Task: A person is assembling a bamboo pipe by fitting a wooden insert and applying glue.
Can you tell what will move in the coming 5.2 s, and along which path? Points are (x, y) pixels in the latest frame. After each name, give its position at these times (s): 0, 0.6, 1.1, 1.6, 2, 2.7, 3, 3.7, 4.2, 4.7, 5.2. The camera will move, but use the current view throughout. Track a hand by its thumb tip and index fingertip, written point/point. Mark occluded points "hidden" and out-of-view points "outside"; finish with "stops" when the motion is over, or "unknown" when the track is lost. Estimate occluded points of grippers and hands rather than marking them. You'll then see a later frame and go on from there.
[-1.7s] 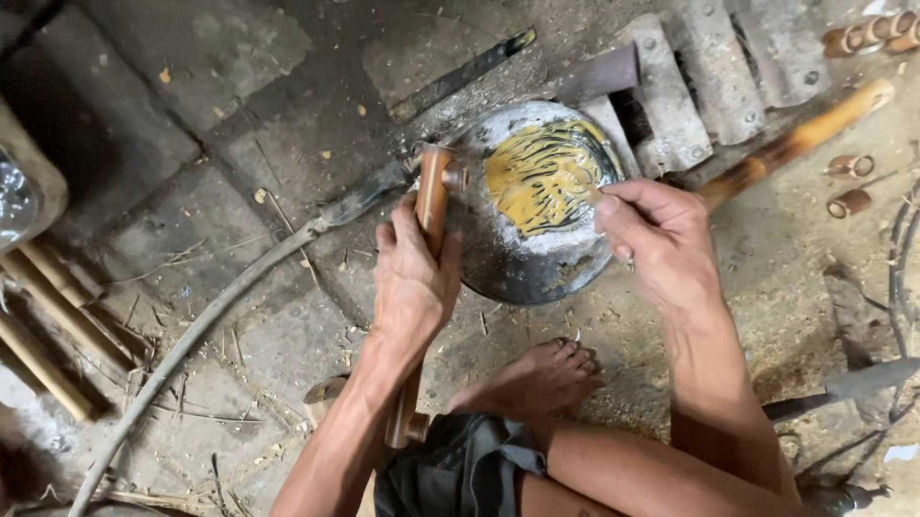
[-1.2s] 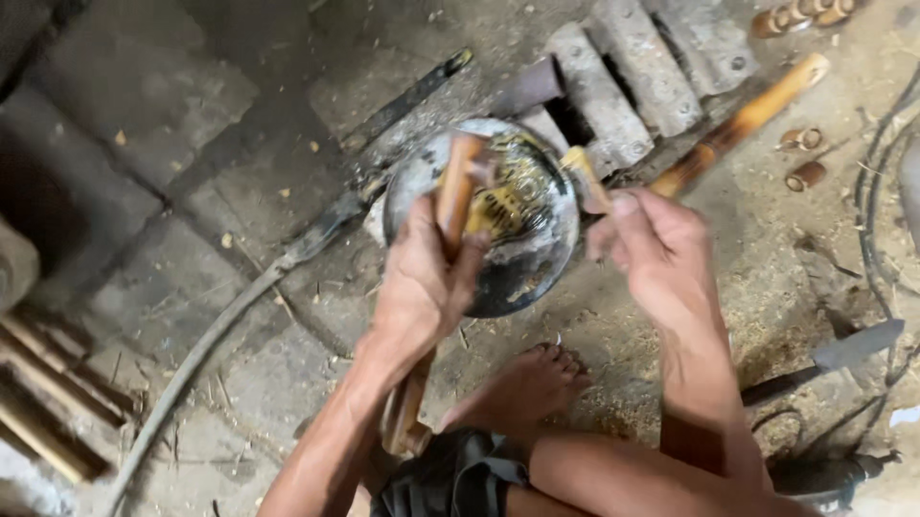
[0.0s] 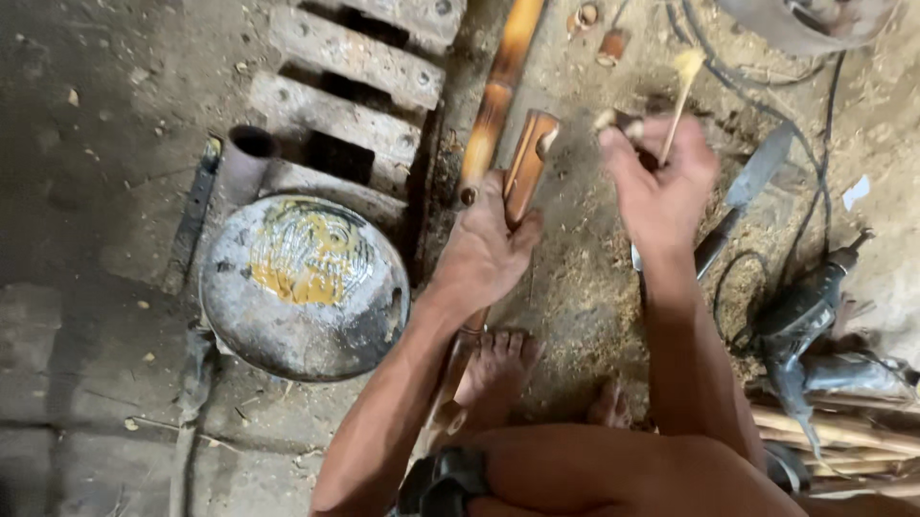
long bamboo pipe with side socket: (492, 273) (517, 264) (629, 296) (614, 254) (604, 259) (605, 257) (600, 259) (594, 261) (591, 256) (589, 259) (577, 266)
thin wooden glue stick: (678, 105) (650, 141) (894, 229) (788, 203) (753, 179) (749, 183) (737, 173) (725, 182) (713, 192) (697, 190) (701, 180)
short brown insert with pale ring top: (614, 126) (625, 186) (569, 143) stops
left hand: (548, 217)/(525, 194) (563, 228)/(536, 173) (710, 300)/(768, 276) (673, 203)/(675, 162) (662, 213)/(658, 164) (658, 212)/(656, 158) (655, 215)/(650, 163) (642, 215)/(638, 164) (637, 208)/(638, 159) (640, 211)/(633, 159) (623, 214)/(617, 164)
right hand: (608, 125)/(631, 124) (644, 166)/(631, 168) (856, 262)/(834, 283) (803, 234)/(796, 219) (776, 195)/(760, 194) (791, 201)/(769, 204) (781, 182)/(754, 196) (761, 197)/(746, 187) (743, 217)/(732, 207) (712, 222)/(703, 209) (729, 204)/(717, 208)

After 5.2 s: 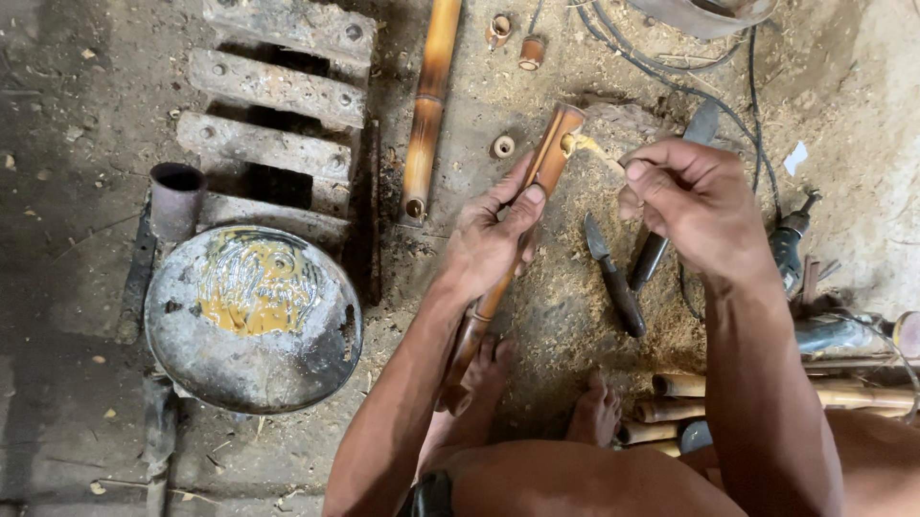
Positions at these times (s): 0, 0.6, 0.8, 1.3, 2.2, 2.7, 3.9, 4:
long bamboo pipe with side socket: (509, 256) (511, 255) (513, 252) (510, 253) (510, 259) (503, 273) (436, 295) (419, 330)
thin wooden glue stick: (604, 157) (608, 164) (609, 163) (605, 158) (595, 168) (598, 163) (561, 169) (483, 194)
left hand: (538, 198)/(532, 155) (552, 209)/(540, 159) (555, 205)/(545, 157) (553, 200)/(542, 159) (550, 207)/(537, 164) (522, 206)/(529, 181) (453, 247)/(457, 216) (441, 284)/(454, 252)
right hand: (632, 174)/(623, 181) (619, 176)/(610, 163) (625, 182)/(621, 165) (636, 184)/(620, 176) (608, 177)/(601, 174) (629, 185)/(615, 174) (582, 189)/(570, 189) (518, 211)/(506, 198)

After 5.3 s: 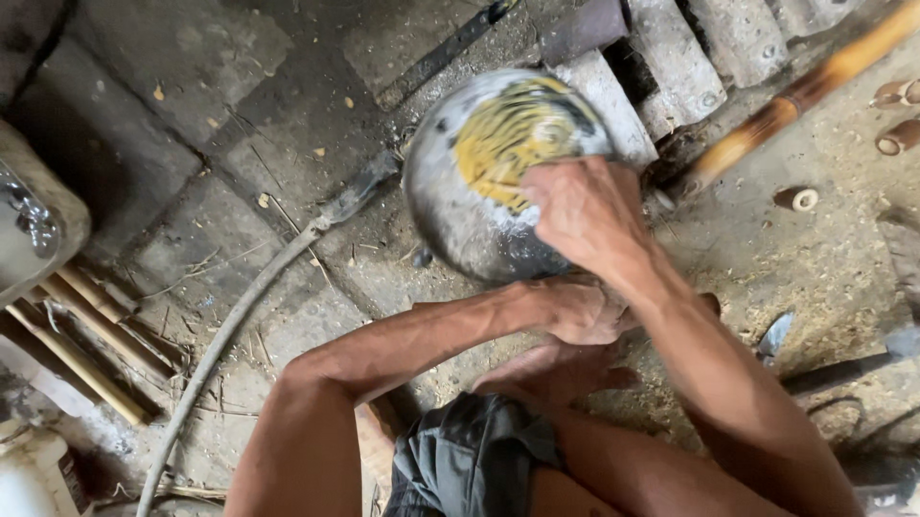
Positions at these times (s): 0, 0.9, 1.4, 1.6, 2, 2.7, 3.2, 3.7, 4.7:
long bamboo pipe with side socket: (568, 313) (588, 306) (692, 307) (718, 310) (712, 322) (699, 329) (711, 328) (710, 324) (720, 314)
thin wooden glue stick: hidden (661, 149) outside outside outside outside outside outside outside
left hand: (633, 328)/(626, 312) (666, 283)/(657, 282) (788, 257)/(774, 273) (820, 260)/(809, 287) (821, 273)/(813, 285) (818, 278)/(809, 257) (824, 270)/(810, 293) (839, 266)/(825, 261) (854, 258)/(838, 242)
right hand: (540, 195)/(528, 203) (671, 170)/(649, 187) outside outside outside outside outside outside outside

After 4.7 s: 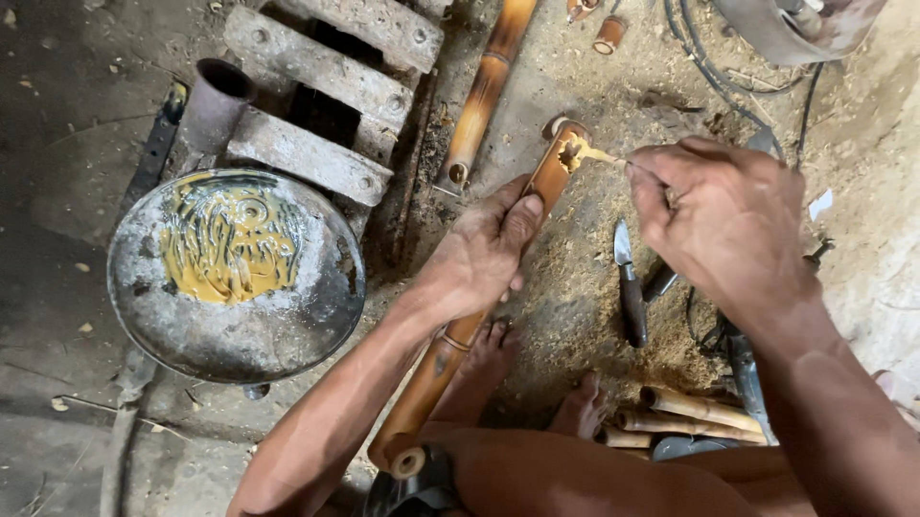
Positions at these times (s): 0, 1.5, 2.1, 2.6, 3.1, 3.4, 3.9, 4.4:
long bamboo pipe with side socket: (482, 297) (510, 245) (508, 233) (540, 218) (555, 222) (569, 219) (581, 211) (607, 217)
thin wooden glue stick: (607, 158) (576, 167) (533, 168) stops
short brown insert with pale ring top: (556, 126) hidden hidden (664, 70) (667, 76) (677, 74) (692, 69) (721, 65)
left hand: (539, 199)/(549, 176) (554, 142)/(562, 137) (549, 126)/(563, 124) (583, 119)/(587, 112) (604, 132)/(599, 112) (627, 126)/(617, 95) (649, 128)/(646, 93) (680, 134)/(664, 91)
right hand: (646, 177)/(644, 176) (582, 190)/(580, 182) (562, 142)/(571, 116) (676, 85)/(698, 49) (680, 93)/(706, 50) (698, 90)/(715, 44) (731, 79)/(757, 37) (738, 60)/(712, 45)

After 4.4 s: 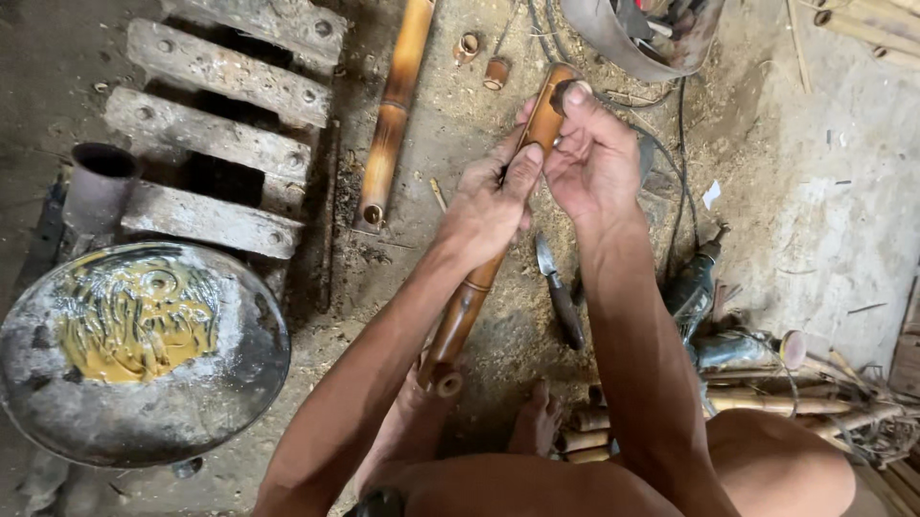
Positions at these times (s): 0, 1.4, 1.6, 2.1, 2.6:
long bamboo pipe with side socket: (496, 237) (582, 98) (594, 82) (605, 70) (614, 70)
short brown insert with pale ring top: (568, 96) (562, 4) outside outside outside
left hand: (538, 159)/(527, 122) (591, 78)/(637, 96) (600, 70)/(635, 86) (621, 59)/(654, 76) (633, 67)/(661, 81)
right hand: (567, 95)/(550, 83) (549, 23)/(538, 27) (561, 18)/(551, 25) outside outside

